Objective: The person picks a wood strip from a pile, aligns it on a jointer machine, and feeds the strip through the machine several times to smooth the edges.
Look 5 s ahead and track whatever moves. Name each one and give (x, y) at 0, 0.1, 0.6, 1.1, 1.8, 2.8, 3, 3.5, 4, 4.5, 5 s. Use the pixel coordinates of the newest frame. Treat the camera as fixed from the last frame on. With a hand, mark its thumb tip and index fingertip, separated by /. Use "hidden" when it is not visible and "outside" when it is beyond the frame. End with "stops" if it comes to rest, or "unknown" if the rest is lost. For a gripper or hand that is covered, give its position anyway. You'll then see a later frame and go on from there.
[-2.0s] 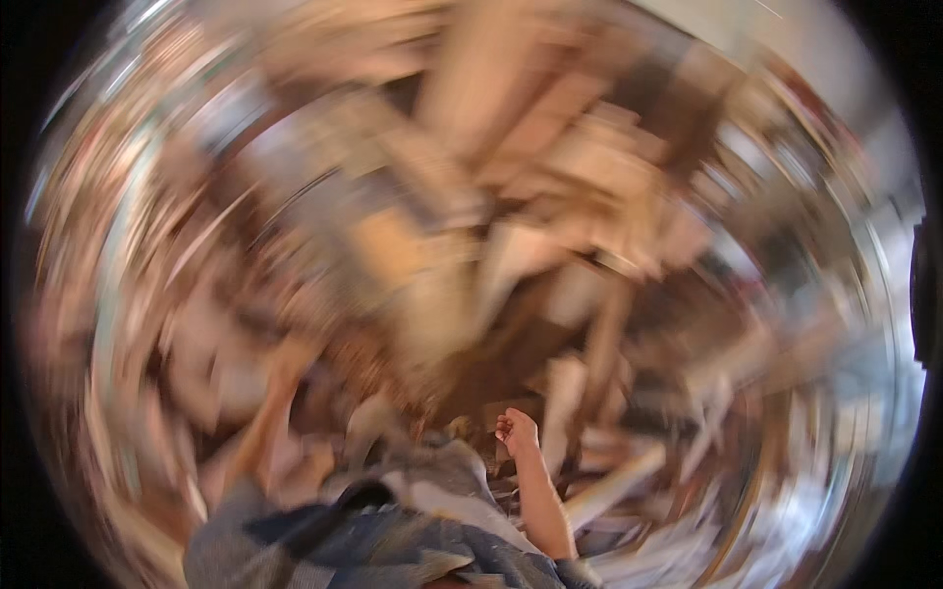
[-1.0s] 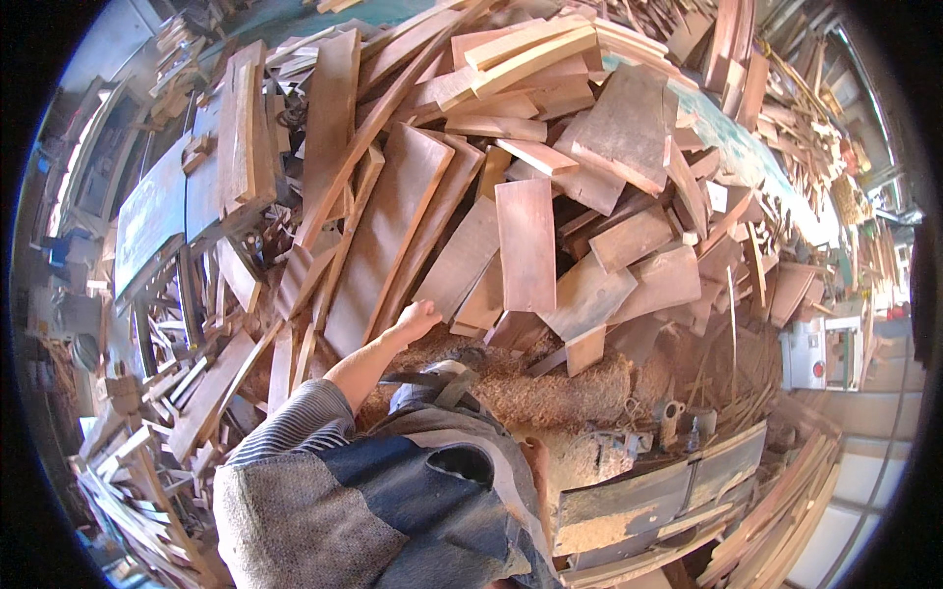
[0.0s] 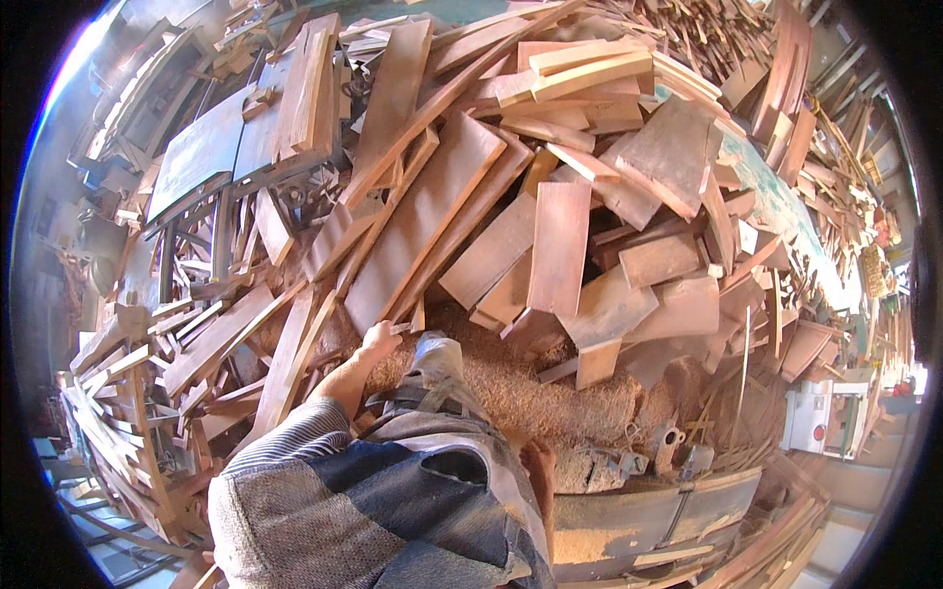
long reddish-brown wood strip: (441, 99) (441, 99) (441, 99) (470, 106) (504, 115) (481, 183) (488, 193) (534, 294) (583, 395) (560, 477) (540, 511)
left hand: (400, 338)/(390, 333) (397, 320)/(389, 309) (370, 205)/(353, 190) (390, 212)/(380, 204) (461, 228)/(482, 236) (471, 157)/(492, 179) (475, 156)/(507, 183) (542, 277)/(551, 299) (592, 398)/(599, 414) (582, 469)/(558, 474) (548, 511)/(527, 501)
right hand: (528, 443)/(524, 441) (520, 445)/(517, 445) (502, 445)/(511, 446) (497, 377)/(510, 375) (482, 263)/(474, 264) (433, 488)/(470, 482) (420, 491)/(456, 497) (382, 521)/(399, 542) (320, 488)/(337, 516) (280, 410)/(282, 439) (273, 391)/(273, 417)

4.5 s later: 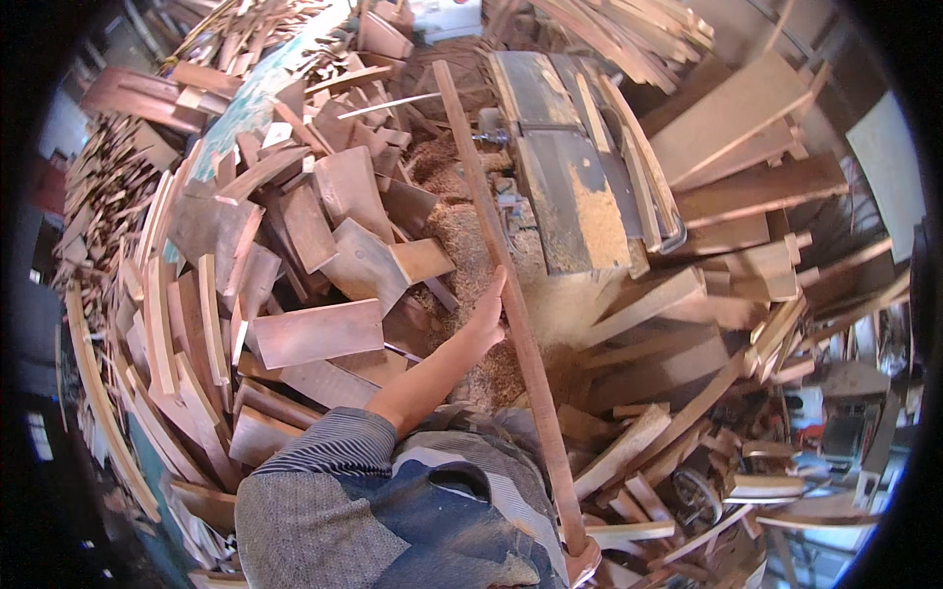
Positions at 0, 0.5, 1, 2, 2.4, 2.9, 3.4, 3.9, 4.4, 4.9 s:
long reddish-brown wood strip: (510, 290) (557, 290) (571, 286) (550, 240) (540, 207) (548, 191) (546, 161) (537, 104) (554, 150) (566, 251)
left hand: (501, 265)/(518, 283) (560, 277)/(560, 297) (563, 267)/(574, 282) (565, 207)/(550, 189) (552, 164)/(540, 148) (556, 156)/(541, 142) (536, 185)/(522, 171) (406, 382)/(390, 383) (494, 264)/(481, 260) (589, 290)/(573, 269)
right hand: (560, 545)/(588, 533) (545, 555)/(571, 546) (565, 544)/(590, 533) (575, 456)/(593, 442) (567, 403)/(587, 390) (571, 392)/(587, 355) (577, 348)/(589, 306) (556, 215)/(563, 181) (581, 316)/(590, 275) (587, 504)/(602, 478)

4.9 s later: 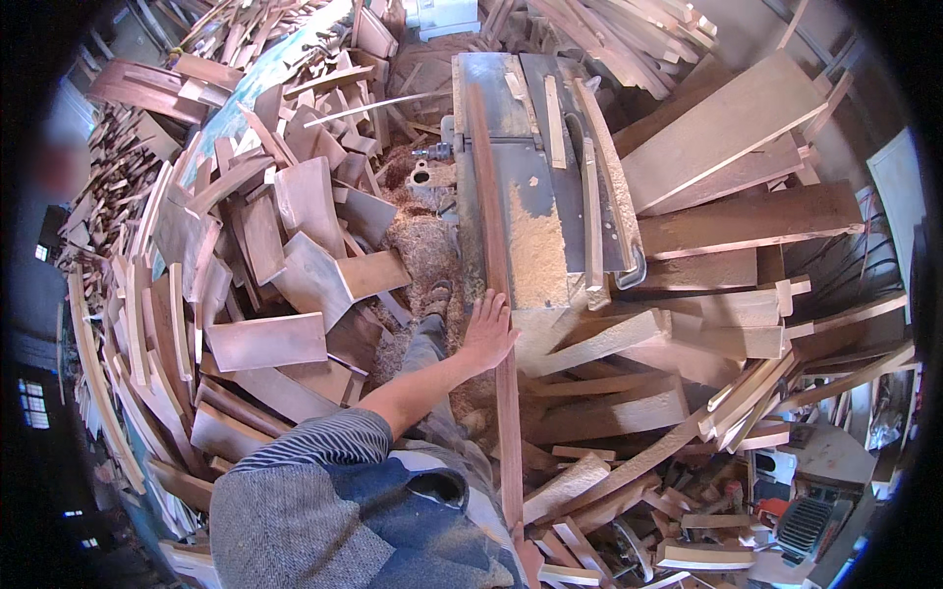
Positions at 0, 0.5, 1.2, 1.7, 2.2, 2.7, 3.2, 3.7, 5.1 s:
long reddish-brown wood strip: (498, 283) (495, 223) (491, 126) (466, 176) (469, 178) (476, 184) (493, 229) (515, 259) (505, 245)
short pale wooden stick: (592, 221) (592, 221) (592, 221) (591, 212) (622, 238) (611, 235) stops
left hand: (517, 329)/(504, 303) (489, 247)/(474, 228) (366, 330)/(356, 326) (464, 311)/(474, 326) (461, 313)/(473, 330) (484, 317)/(487, 331) (513, 399)/(508, 406) (509, 351)/(559, 367) (495, 331)/(481, 302)
right hand: (504, 542)/(524, 518) (502, 461)/(521, 423) (497, 251)/(512, 209) (569, 284)/(594, 274) (629, 311)/(638, 316) (521, 366)/(529, 356) (492, 438)/(511, 431) (561, 503)/(552, 427) (503, 469)/(526, 439)

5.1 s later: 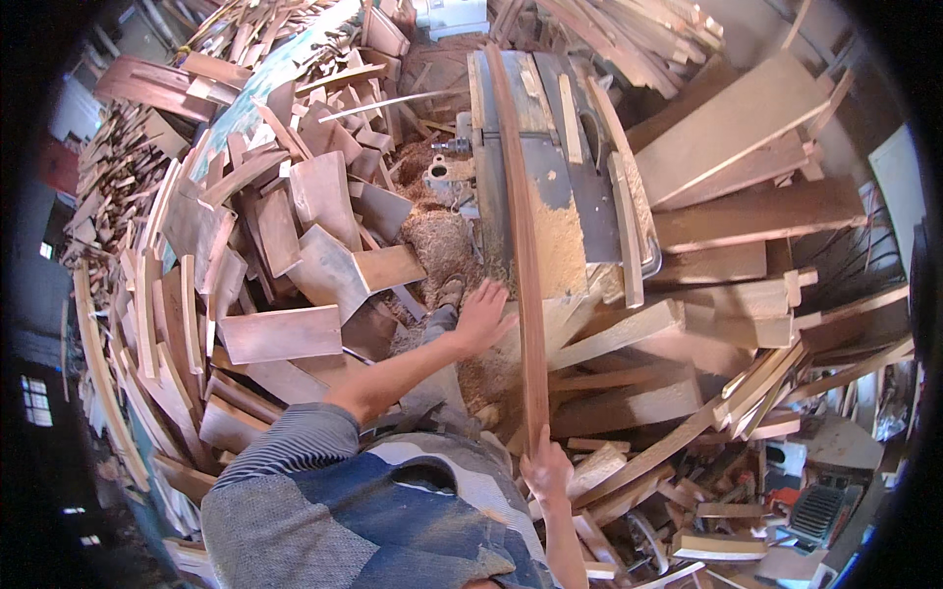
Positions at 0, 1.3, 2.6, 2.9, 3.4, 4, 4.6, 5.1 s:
long reddish-brown wood strip: (525, 236) (509, 192) (519, 257) (519, 279) (516, 207) (500, 114) (511, 141) (520, 287)
left hand: (516, 319)/(502, 292) (508, 174)/(493, 158) (531, 289)/(517, 266) (542, 324)/(529, 298) (493, 254)/(479, 235) (373, 366)/(355, 362) (423, 280)/(411, 273) (540, 312)/(529, 287)
right hand: (523, 458)/(547, 427) (512, 375)/(530, 331) (527, 492)/(545, 459) (525, 547)/(542, 518) (524, 430)/(543, 389) (514, 217)/(527, 180) (526, 295)/(539, 250) (523, 552)/(537, 530)

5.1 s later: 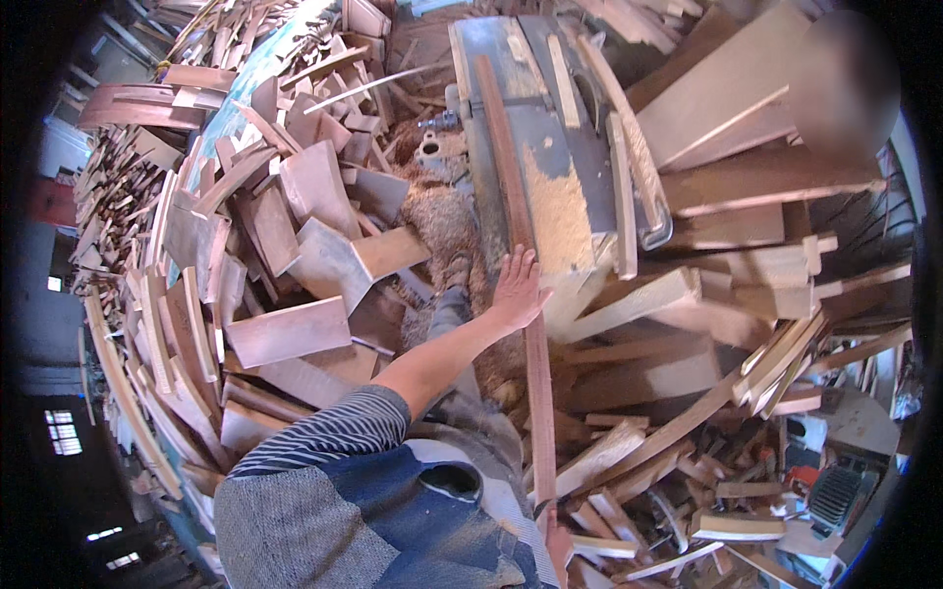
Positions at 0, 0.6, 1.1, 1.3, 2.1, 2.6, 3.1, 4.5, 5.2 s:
long reddish-brown wood strip: (525, 265) (509, 253) (499, 190) (504, 165) (492, 61) (506, 133) (523, 261) (505, 209) (511, 179)
left hand: (547, 291)/(533, 265) (522, 233)/(514, 210) (496, 140)/(483, 122) (442, 201)/(431, 185) (362, 339)/(343, 336) (458, 272)/(444, 256) (542, 242)/(527, 215) (511, 130)/(501, 114) (441, 207)/(430, 196)
right hand: (541, 535)/(555, 512) (513, 516)/(532, 483) (515, 407)/(529, 363) (516, 337)/(528, 292) (505, 154)/(516, 121) (529, 322)/(544, 275) (534, 514)/(556, 480) (518, 490)/(533, 455) (522, 372)/(538, 324)

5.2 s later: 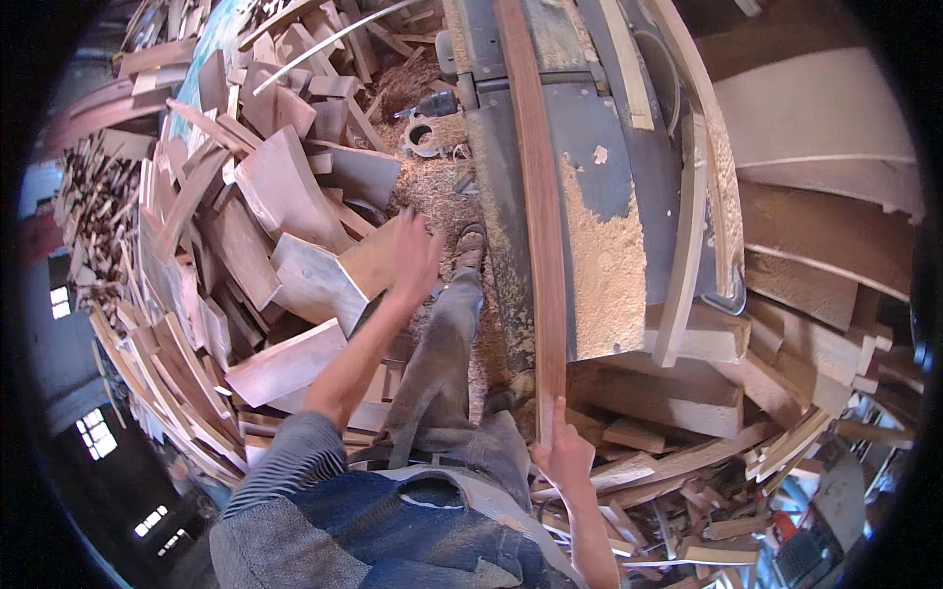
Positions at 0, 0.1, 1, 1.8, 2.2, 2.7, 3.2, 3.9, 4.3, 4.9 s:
long reddish-brown wood strip: (539, 184) (542, 163) (515, 34) outside (527, 87) (547, 277) (540, 256) (536, 180) (545, 144) (519, 36)
left hand: (442, 237)/(426, 217) (406, 319)/(391, 309) (402, 375)/(385, 372) (378, 361)/(362, 360) (425, 326)/(404, 311) (580, 319)/(565, 286) (566, 261)/(550, 228) (556, 124)/(537, 93) (528, 95)/(503, 70) (394, 330)/(375, 315)
right hand: (543, 447)/(566, 399) (546, 419)/(569, 364) (540, 176)/(556, 103) (531, 69)/(544, 15) (568, 353)/(583, 291) (551, 518)/(573, 487) (539, 507)/(561, 482) (540, 448)/(560, 403) (552, 383)/(575, 326) (552, 209)/(570, 140)

